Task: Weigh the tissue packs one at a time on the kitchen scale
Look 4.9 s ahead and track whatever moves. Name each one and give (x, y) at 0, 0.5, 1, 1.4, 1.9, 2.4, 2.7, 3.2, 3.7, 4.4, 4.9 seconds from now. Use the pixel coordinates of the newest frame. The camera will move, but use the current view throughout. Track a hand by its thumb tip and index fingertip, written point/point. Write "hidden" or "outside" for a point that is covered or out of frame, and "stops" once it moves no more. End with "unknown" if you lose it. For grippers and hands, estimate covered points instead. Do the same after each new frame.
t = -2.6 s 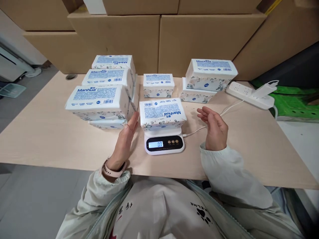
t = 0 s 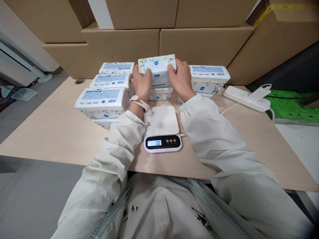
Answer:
Manhua tissue pack: (208, 78) (208, 78) (196, 88) (162, 114) (162, 113) (162, 113) (162, 113) (162, 113) (162, 114) (202, 108) (201, 106)
Manhua tissue pack: (202, 97) (202, 97) (202, 97) (202, 97) (202, 97) (202, 97) (202, 97) (202, 97) (202, 97) (202, 97) (198, 87)
right hand: (168, 63)/(167, 65) (223, 63)/(222, 48) (225, 95)/(216, 77) (181, 120)/(177, 104) (214, 112)/(201, 105) (216, 112)/(198, 109) (214, 112)/(196, 110) (203, 114)/(188, 114) (193, 117)/(184, 112) (218, 106)/(213, 104) (222, 82)/(212, 90)

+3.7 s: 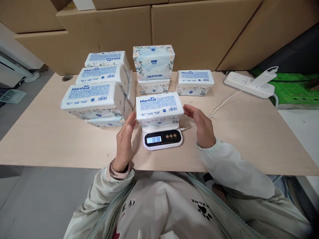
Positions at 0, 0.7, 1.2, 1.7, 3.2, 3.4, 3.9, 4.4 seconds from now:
Manhua tissue pack: (159, 109) (204, 99) (200, 95) stops
Manhua tissue pack: (195, 82) (195, 82) (197, 75) (213, 55) (158, 108) (158, 108) (158, 108) (163, 107)
left hand: (130, 123)/(135, 110) (197, 103)/(197, 105) (189, 69)/(189, 74) (171, 90)/(181, 74) (119, 129)/(130, 115) (119, 129)/(130, 115) (120, 130)/(130, 116) (136, 126)/(142, 108)
right hand: (194, 111)/(183, 105) (220, 96)/(213, 94) (224, 67)/(212, 78) (258, 62)/(224, 57) (194, 120)/(183, 112) (193, 119)/(183, 112) (188, 116)/(181, 106) (180, 116)/(179, 100)

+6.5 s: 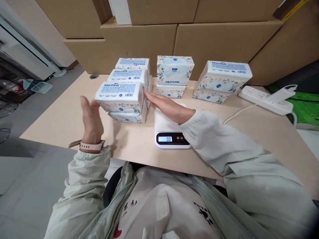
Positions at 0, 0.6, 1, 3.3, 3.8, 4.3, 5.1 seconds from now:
Manhua tissue pack: (120, 96) (173, 107) (173, 107) (173, 107) (213, 98) (217, 101) (217, 101)
Manhua tissue pack: (127, 117) (127, 117) (127, 117) (127, 117) (127, 117) (127, 117) (152, 105)
right hand: (141, 94)/(136, 92) (197, 110)/(186, 99) (211, 110)/(199, 109) (203, 115)/(195, 107) (216, 106)/(233, 93) (226, 106)/(230, 99) (178, 112)/(171, 99)

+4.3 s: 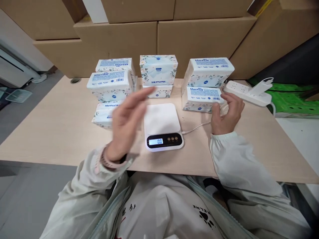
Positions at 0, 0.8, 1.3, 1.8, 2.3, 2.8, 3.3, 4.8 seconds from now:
Manhua tissue pack: (104, 115) (135, 111) (161, 109) (161, 109) (161, 109) (161, 109) (186, 97) (214, 86)
Manhua tissue pack: (111, 85) (111, 85) (111, 85) (111, 85) (111, 85) (111, 85) (111, 85) (119, 84)
left hand: (144, 102)/(151, 94) (105, 125)/(124, 111) (121, 117)/(129, 110) (125, 119)/(134, 114) (126, 121)/(136, 116) (128, 122)/(137, 115) (164, 116)/(168, 101) (91, 102)/(112, 90)
right hand: (212, 104)/(216, 97) (163, 117)/(156, 103) (201, 113)/(190, 108) (198, 113)/(187, 112) (197, 114)/(186, 112) (191, 118)/(185, 108) (195, 113)/(205, 93) unknown

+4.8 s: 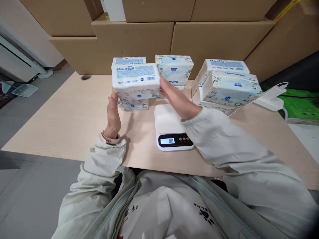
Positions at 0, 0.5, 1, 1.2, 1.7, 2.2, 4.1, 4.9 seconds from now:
Manhua tissue pack: (136, 81) (176, 108) (125, 114) stops
Manhua tissue pack: (134, 104) (134, 104) (134, 104) (134, 104) (134, 104) (134, 104) (162, 91) (177, 109)
left hand: (111, 97)/(128, 87) (149, 116)/(159, 106) (142, 109)/(148, 120) (141, 108)/(148, 120) (141, 108)/(147, 119) (142, 110)/(151, 118) (127, 101)/(141, 93) (154, 121)/(154, 103)

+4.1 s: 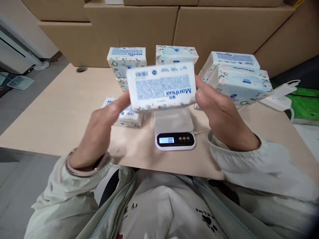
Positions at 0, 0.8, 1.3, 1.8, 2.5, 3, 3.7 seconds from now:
Manhua tissue pack: (161, 87) (177, 107) (177, 108) (177, 108) (178, 108) (123, 143) (108, 92)
left hand: (119, 97)/(138, 89) (152, 120)/(153, 99) (151, 114)/(157, 99) (148, 117)/(154, 99) (153, 121)/(157, 100) (103, 164)/(86, 140) (86, 94)/(96, 91)
right hand: (194, 88)/(179, 70) (220, 113)/(210, 103) (221, 115)/(207, 105) (220, 114)/(206, 105) (208, 118)/(198, 103) (152, 182)/(162, 133) (120, 92)/(134, 89)

